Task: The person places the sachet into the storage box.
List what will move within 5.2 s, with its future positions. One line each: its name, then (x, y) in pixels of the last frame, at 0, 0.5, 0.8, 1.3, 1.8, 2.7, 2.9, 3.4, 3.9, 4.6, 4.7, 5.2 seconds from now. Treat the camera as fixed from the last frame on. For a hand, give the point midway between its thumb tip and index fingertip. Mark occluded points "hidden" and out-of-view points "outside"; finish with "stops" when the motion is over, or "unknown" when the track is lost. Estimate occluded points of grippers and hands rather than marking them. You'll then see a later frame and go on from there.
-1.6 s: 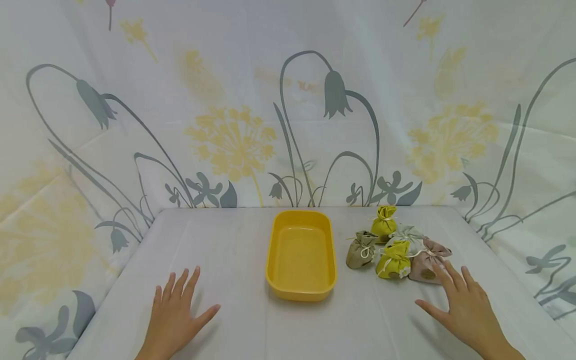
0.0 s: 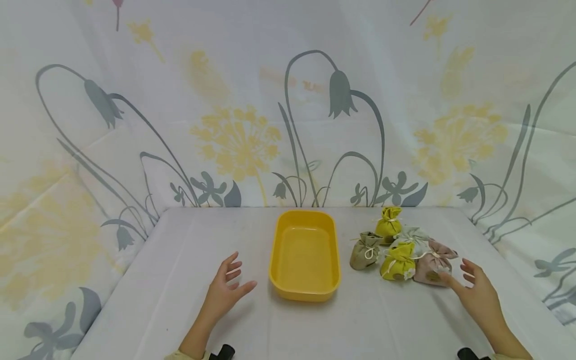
pink sachet: (434, 265) (434, 265) (434, 265) (434, 265) (434, 267) (440, 273) (438, 273) (417, 268) (388, 259) (345, 246) (339, 243) (322, 229)
left hand: (250, 265) (261, 260) (266, 259) (274, 261) (277, 264) stops
right hand: (455, 264) (448, 259) (444, 256) (440, 255) (443, 254) (453, 259) (453, 260) (432, 252) (402, 245) (356, 228) (350, 225) (331, 210)

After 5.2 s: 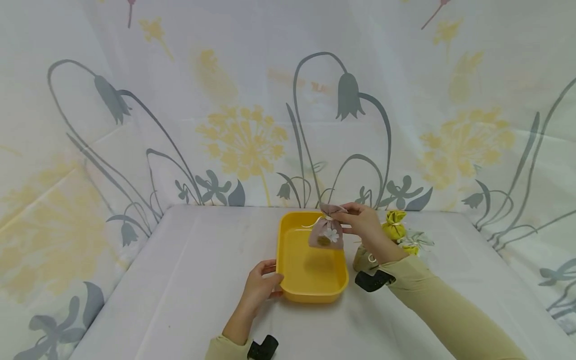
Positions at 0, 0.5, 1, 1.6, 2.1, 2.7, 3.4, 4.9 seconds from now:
pink sachet: (327, 231) (311, 228) (300, 227) stops
right hand: (336, 212) (320, 208) (307, 211) (306, 211) (317, 214) (325, 239) (355, 262) (417, 264)

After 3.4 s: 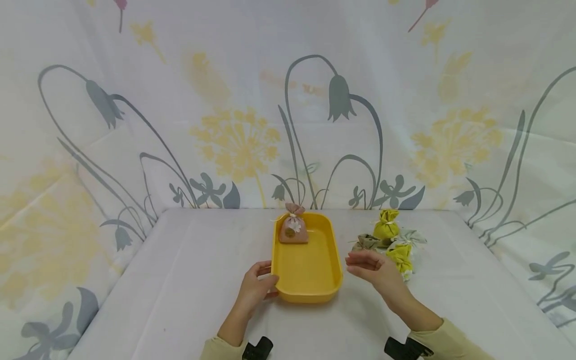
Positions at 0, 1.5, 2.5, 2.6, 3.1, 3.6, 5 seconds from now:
yellow sachet: (400, 260) (400, 260) (394, 264) (394, 264) (394, 268) (393, 271) (344, 252)
right hand: (349, 261) (411, 261) (406, 249) (404, 249) (404, 257) (404, 258) (356, 237)

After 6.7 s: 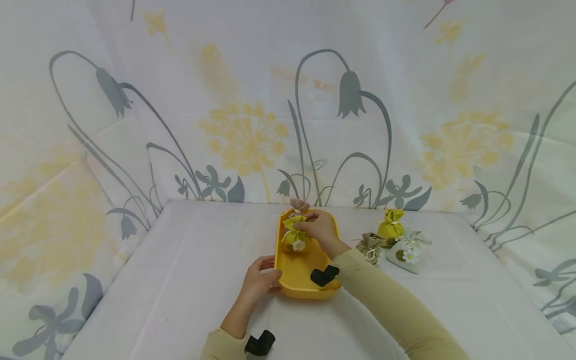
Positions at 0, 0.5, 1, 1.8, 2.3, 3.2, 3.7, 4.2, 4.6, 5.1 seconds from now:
olive-brown sachet: (370, 248) (370, 248) (370, 248) (370, 248) (370, 248) (370, 248) (370, 248) (370, 248) (365, 254) (358, 254)
right hand: (301, 221) (301, 222) (310, 222) (326, 240) (336, 252) (366, 257) (382, 247) (383, 242) (376, 237) (372, 237)

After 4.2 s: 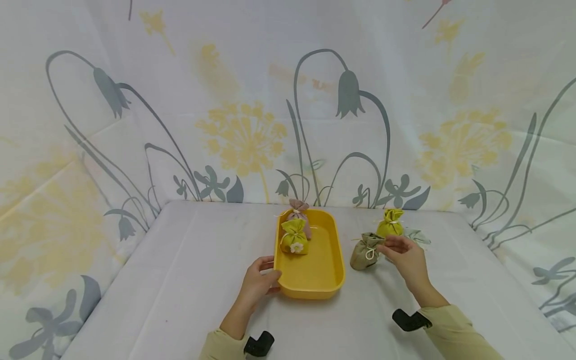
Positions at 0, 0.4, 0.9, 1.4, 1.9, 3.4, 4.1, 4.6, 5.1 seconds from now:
olive-brown sachet: (365, 252) (365, 253) (363, 253) (360, 254) (358, 252) (331, 247) (309, 248) (299, 249) (294, 255)
right hand: (382, 241) (375, 237) (371, 237) (371, 236) (368, 235) (339, 229) (316, 230) (303, 229) (295, 235)

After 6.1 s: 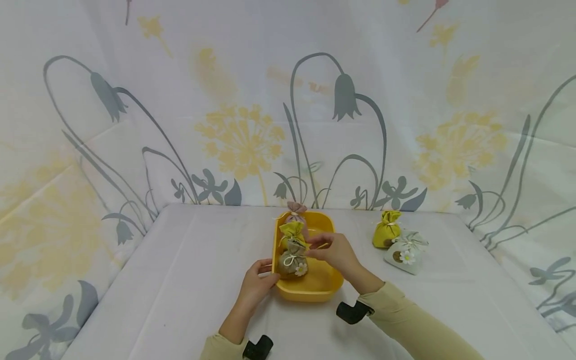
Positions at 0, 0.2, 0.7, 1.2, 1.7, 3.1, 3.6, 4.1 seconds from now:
right hand: (309, 247) (315, 250) (332, 253) (349, 254) (369, 255) (419, 249) (426, 242) (420, 235)

